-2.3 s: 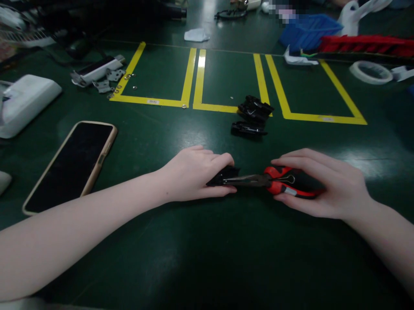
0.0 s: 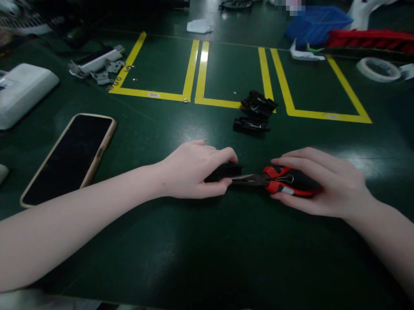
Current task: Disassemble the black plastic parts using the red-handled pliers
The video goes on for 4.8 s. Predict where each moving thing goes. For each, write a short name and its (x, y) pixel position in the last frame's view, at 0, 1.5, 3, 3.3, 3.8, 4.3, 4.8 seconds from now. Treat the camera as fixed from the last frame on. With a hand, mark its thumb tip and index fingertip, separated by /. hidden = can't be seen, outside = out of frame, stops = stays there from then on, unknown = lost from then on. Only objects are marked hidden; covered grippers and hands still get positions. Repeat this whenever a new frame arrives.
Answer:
red-handled needle-nose pliers: (273, 180) (280, 176) (280, 179) (284, 178) (279, 178) (285, 176) (274, 174)
left hand: (229, 179)/(234, 166) (239, 187)/(239, 164) (233, 184)/(239, 163) (234, 186)/(238, 164) (234, 185)/(238, 165) (239, 186)/(240, 164) (238, 189)/(238, 168)
right hand: (272, 189)/(267, 165) (277, 186)/(275, 161) (279, 191)/(276, 168) (282, 191)/(282, 168) (304, 189)/(274, 158) (332, 192)/(283, 154) (275, 187)/(272, 153)

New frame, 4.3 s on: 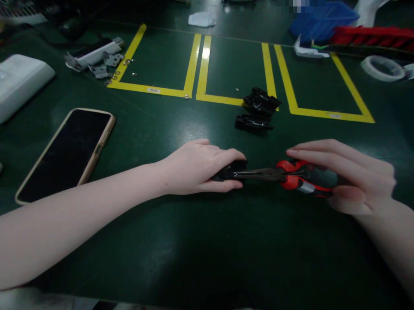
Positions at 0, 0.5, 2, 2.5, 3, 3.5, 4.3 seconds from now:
red-handled needle-nose pliers: (288, 175) (276, 173) (279, 176) (281, 177) stops
right hand: (336, 192)/(286, 152) (276, 186)/(275, 152) (276, 186)/(274, 160) (274, 187)/(272, 161) (301, 180)/(278, 154) (298, 180)/(276, 157) (303, 171)/(275, 161)

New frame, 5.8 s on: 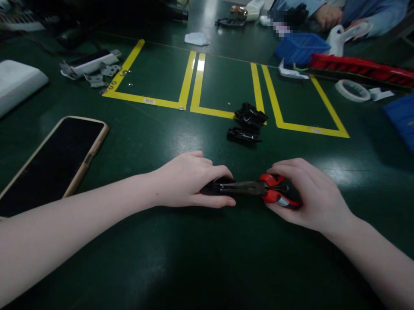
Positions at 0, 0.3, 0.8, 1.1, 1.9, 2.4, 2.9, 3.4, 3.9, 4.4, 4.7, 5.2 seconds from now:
right hand: (265, 192)/(265, 175) (266, 188)/(264, 171) (269, 189)/(265, 175) (267, 188)/(267, 174) (266, 193)/(264, 176) (265, 196)/(261, 180) (264, 197)/(261, 181) (259, 210)/(260, 182) (280, 205)/(260, 181) (282, 194)/(266, 167) (286, 191)/(289, 154) (280, 190)/(283, 152)

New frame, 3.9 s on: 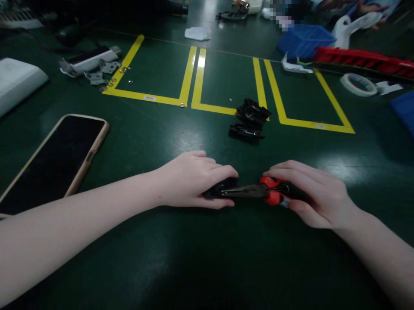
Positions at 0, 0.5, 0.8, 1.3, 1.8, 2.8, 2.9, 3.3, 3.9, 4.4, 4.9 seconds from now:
right hand: (283, 202)/(263, 178) (286, 191)/(269, 164) (289, 188)/(293, 150) (283, 187)/(287, 148) (284, 187)/(264, 165) (280, 190)/(266, 172) (280, 191)/(266, 173) (283, 189)/(264, 176) (286, 187)/(266, 177) (281, 189)/(263, 177) (281, 188)/(264, 175)

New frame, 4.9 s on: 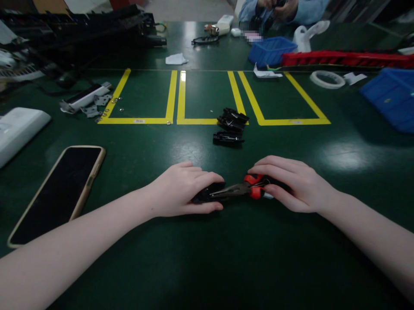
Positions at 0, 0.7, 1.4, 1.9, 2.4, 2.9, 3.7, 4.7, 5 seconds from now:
right hand: (264, 185)/(249, 175) (265, 187)/(249, 174) (265, 186)/(248, 176) (263, 188)/(248, 178) (264, 184)/(249, 178) (257, 198)/(248, 178) (254, 200)/(247, 175) (250, 202)/(245, 179) (250, 202)/(246, 178)

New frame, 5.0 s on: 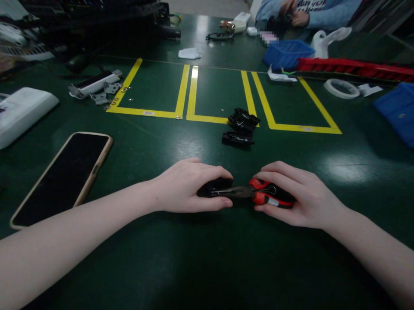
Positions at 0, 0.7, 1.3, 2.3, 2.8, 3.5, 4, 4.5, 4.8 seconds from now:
red-handled needle-nose pliers: (259, 192) (260, 191) (263, 190) (262, 188) (265, 189) (266, 189) (264, 188) (268, 185) (276, 182)
black plastic part: (215, 189) (217, 185) (217, 182) (218, 185) (218, 184) (218, 180) (218, 180) (221, 174) (219, 171)
left hand: (230, 201)/(232, 182) (226, 191)/(233, 180) (230, 191)/(233, 181) (229, 207)/(234, 181) (235, 207)/(234, 181) (230, 185)/(235, 179) (226, 187)/(232, 179) (230, 176)/(236, 177) (228, 175)/(234, 172)
right hand: (256, 205)/(253, 180) (257, 203)/(253, 177) (258, 203)/(259, 177) (257, 200)/(258, 176) (260, 200)/(260, 175) (258, 201)/(259, 177) (258, 199)/(258, 178) (259, 195)/(262, 169) (266, 190)/(270, 165)

